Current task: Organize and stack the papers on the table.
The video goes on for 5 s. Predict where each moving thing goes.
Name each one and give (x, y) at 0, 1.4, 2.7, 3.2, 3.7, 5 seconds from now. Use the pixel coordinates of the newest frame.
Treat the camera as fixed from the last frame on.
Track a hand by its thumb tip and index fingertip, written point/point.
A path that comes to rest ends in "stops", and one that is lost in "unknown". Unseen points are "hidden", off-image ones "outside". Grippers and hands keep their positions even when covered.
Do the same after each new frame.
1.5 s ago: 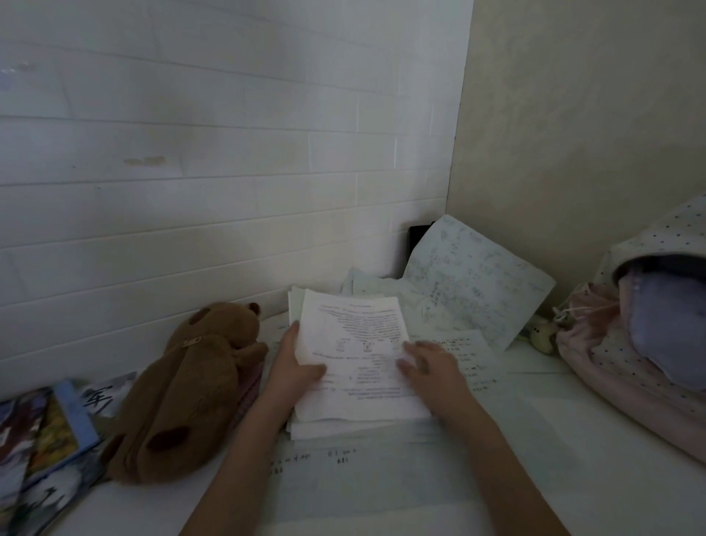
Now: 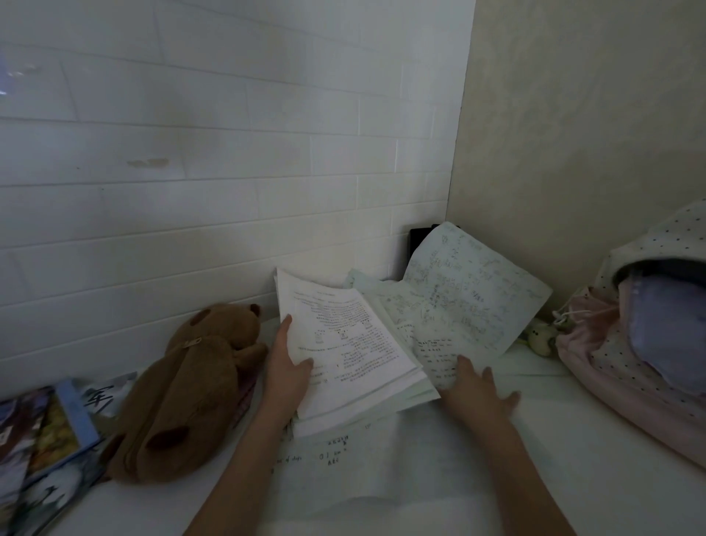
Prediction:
stack of white and green papers: (347, 354) (328, 347) (328, 350) (353, 361) (317, 434) (361, 311)
folded green sheet with dense handwriting: (403, 442) (409, 392) (425, 364) (399, 374) (375, 383) (363, 355)
left hand: (307, 360)/(290, 315) (290, 354)/(277, 311) (304, 354)/(292, 309) (320, 365)/(282, 317) (322, 334)/(334, 349) (318, 333)/(316, 342)
right hand: (424, 375)/(460, 352) (507, 326)/(476, 321) (487, 325)/(485, 319) unknown

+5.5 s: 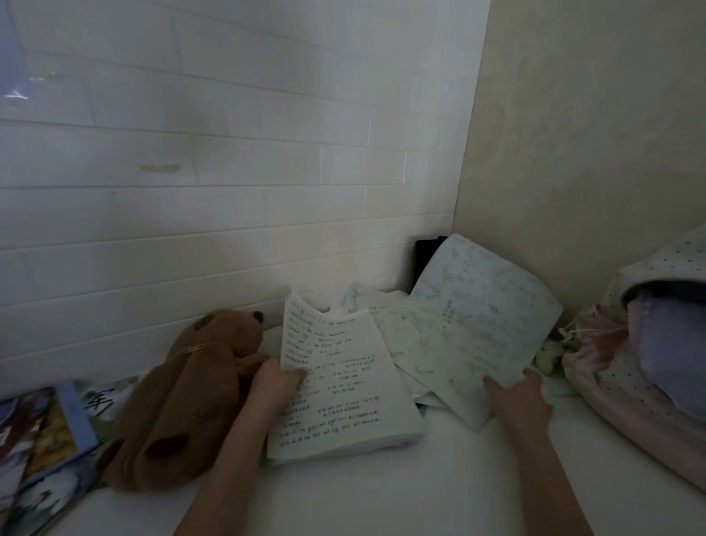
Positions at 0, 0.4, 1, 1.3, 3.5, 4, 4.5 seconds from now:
stack of white and green papers: (340, 387) (328, 369) (305, 352) (314, 376) hidden (402, 436) (402, 436)
folded green sheet with dense handwriting: (340, 381) (328, 365) (305, 350) (314, 370) hidden hidden hidden
bunch of printed and green sheets: (430, 348) (430, 348) (405, 343) (417, 316) hidden (308, 389) (302, 425)
green sheet with large 'I Love you' writing: (488, 296) (488, 296) (488, 296) (488, 296) (429, 308) (418, 317) (324, 342)
left hand: (305, 369)/(299, 364) (289, 354)/(279, 342) (260, 340)/(258, 331) (263, 347)/(269, 341) unknown
right hand: (486, 377)/(525, 376) (433, 390)/(456, 340) (422, 365)/(406, 333) (473, 333)/(468, 322) (487, 353)/(486, 344) (468, 358)/(471, 337) (389, 356)/(383, 332)

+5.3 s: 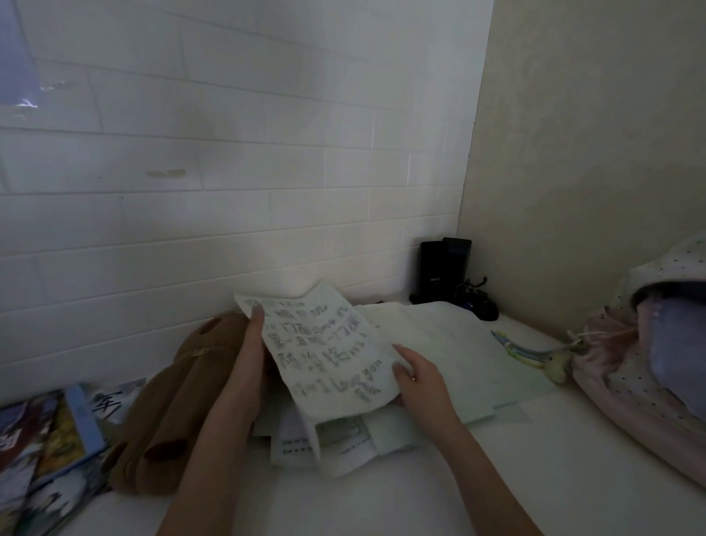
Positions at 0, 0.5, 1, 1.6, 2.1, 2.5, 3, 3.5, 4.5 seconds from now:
stack of white and green papers: (298, 442) (298, 442) (345, 422) (330, 400) (331, 400) (334, 396) (343, 408) (349, 417) (335, 468)
bunch of printed and green sheets: (336, 442) (328, 461) stops
green sheet with large 'I Love you' writing: (329, 354) (312, 345) (337, 361) hidden hidden hidden hidden hidden hidden
green sheet with handwritten list: (397, 425) (390, 377) (461, 289) (324, 361) (318, 361) (323, 360) (288, 342) (340, 368) (286, 331)
green sheet with circle drawing: (458, 348) (458, 348) (448, 346) (439, 344) (440, 335) (435, 288) (366, 354) (427, 312) (342, 369)
left hand: (268, 304)/(296, 317) (278, 321)/(289, 320) (287, 341)/(264, 308) (280, 358)/(267, 309) (276, 358)/(269, 309) (278, 359)/(272, 315) (279, 362)/(295, 343) (296, 364)/(310, 343) (306, 341)/(324, 350)
right hand: (395, 361)/(385, 345) (425, 383)/(454, 368) (515, 343)/(511, 341) (424, 365)/(457, 341) (462, 374)/(485, 340) (446, 370)/(440, 310) (445, 343)/(430, 354) (482, 348)/(492, 327) (406, 363)/(402, 354)

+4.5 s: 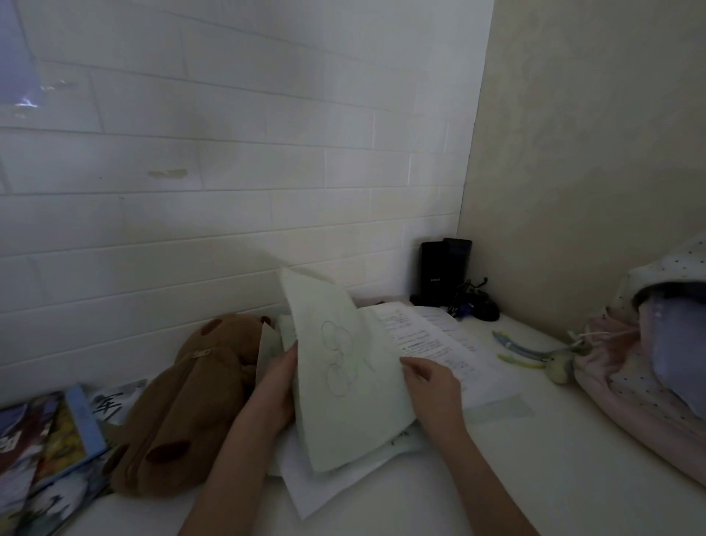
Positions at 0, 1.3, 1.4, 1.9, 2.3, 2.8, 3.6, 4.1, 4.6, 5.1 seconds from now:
stack of white and green papers: (336, 470) (342, 404) (353, 411) (366, 402) (363, 398) (355, 392) (356, 411) (353, 407) (361, 395) (358, 392)
green sheet with circle drawing: (344, 370) (337, 370) (331, 359) (369, 369) (428, 366) hidden hidden hidden hidden hidden
white sheet with dense print: (436, 348) (412, 357) (401, 354) (496, 282) (356, 376) (348, 370) (334, 410) (310, 395) (355, 375) (357, 425)
folded white printed worksheet: hidden hidden hidden (432, 332) (432, 332) (444, 328) (368, 337) (379, 370) (493, 276) (347, 347)
left hand: (307, 342)/(325, 351) (327, 361)/(297, 321) (338, 379)/(314, 325) (312, 356)/(302, 336) (322, 380)/(315, 355) (314, 375)/(304, 350) (324, 365)/(321, 351) (316, 372)/(319, 361) (323, 377)/(316, 335) (309, 372)/(306, 350)
right hand: (407, 364)/(403, 355) (432, 375)/(473, 362) (421, 377)/(454, 353) (475, 347)/(463, 346) (470, 359)/(475, 358) (440, 356)/(435, 368) (416, 352)/(398, 356) (434, 374)/(431, 365) (479, 333)/(474, 316) (432, 356)/(436, 343)

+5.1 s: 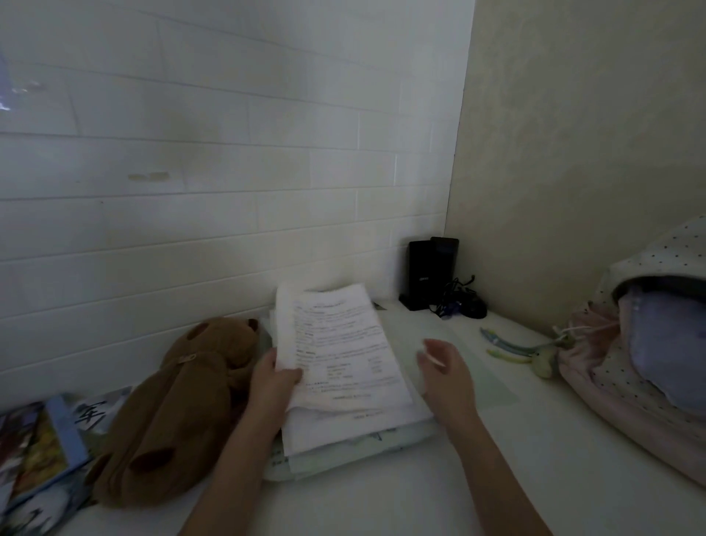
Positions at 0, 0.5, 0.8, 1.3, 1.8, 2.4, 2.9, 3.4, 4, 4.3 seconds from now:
stack of white and green papers: (347, 392) (339, 368) (339, 370) (339, 384) (343, 384) (334, 388) (336, 393) (331, 398) (361, 388) (396, 342)
white sheet with dense print: (347, 425) (339, 395) (347, 400) (344, 422) (346, 421) hidden hidden hidden hidden hidden
folded white printed worksheet: (336, 348) (320, 323) (324, 326) (328, 351) (332, 355) hidden hidden hidden hidden hidden
blank green sheet: (436, 343) (436, 343) (435, 341) (416, 322) (470, 298) (330, 366) (332, 379) (325, 381) (358, 372) (402, 322)
left hand: (299, 374)/(295, 352) (295, 359)/(274, 328) (295, 362)/(272, 328) (290, 373)/(270, 328) (290, 375)/(279, 335) (293, 346)/(297, 354) (292, 379)/(274, 361) (299, 381)/(270, 351) (319, 373)/(285, 342) (335, 354)/(314, 345)
right hand: (420, 354)/(424, 342) (446, 363)/(482, 376) (409, 365)/(407, 368) (455, 358)/(429, 361) (539, 361)/(540, 334) (400, 365)/(393, 352) (416, 352)/(402, 367) (367, 384)/(372, 384) (404, 381)/(401, 372) (441, 351)/(438, 339)

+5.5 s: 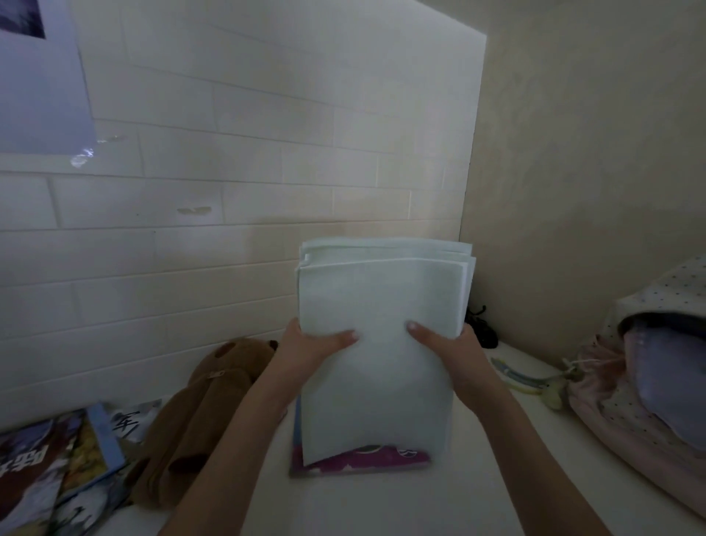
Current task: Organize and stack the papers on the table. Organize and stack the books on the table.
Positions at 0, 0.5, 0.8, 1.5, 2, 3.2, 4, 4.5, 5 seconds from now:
stack of white and green papers: (381, 348) (403, 342) (532, 450) (547, 467) stops
blank green sheet: (381, 354) (403, 342) (532, 450) (547, 467) stops
blue and pink English textbook: (359, 458) (359, 458) (359, 458) (356, 403) (360, 364) (388, 344) (360, 437) (353, 445) (351, 444)
left hand: (367, 338)/(349, 315) (396, 368)/(388, 357) (462, 421)/(455, 383) (364, 396)/(359, 377) (370, 374)/(341, 307) (361, 365)/(355, 354) (349, 430)/(334, 399) (350, 432)/(333, 403) (344, 431)/(334, 410)
right hand: (407, 323)/(408, 310) (445, 322)/(443, 334) (542, 416)/(563, 394) (377, 411)/(394, 382) (383, 312)/(355, 304) (410, 347)/(414, 334) (355, 432)/(372, 400) (364, 431)/(365, 408) (365, 433)/(361, 410)

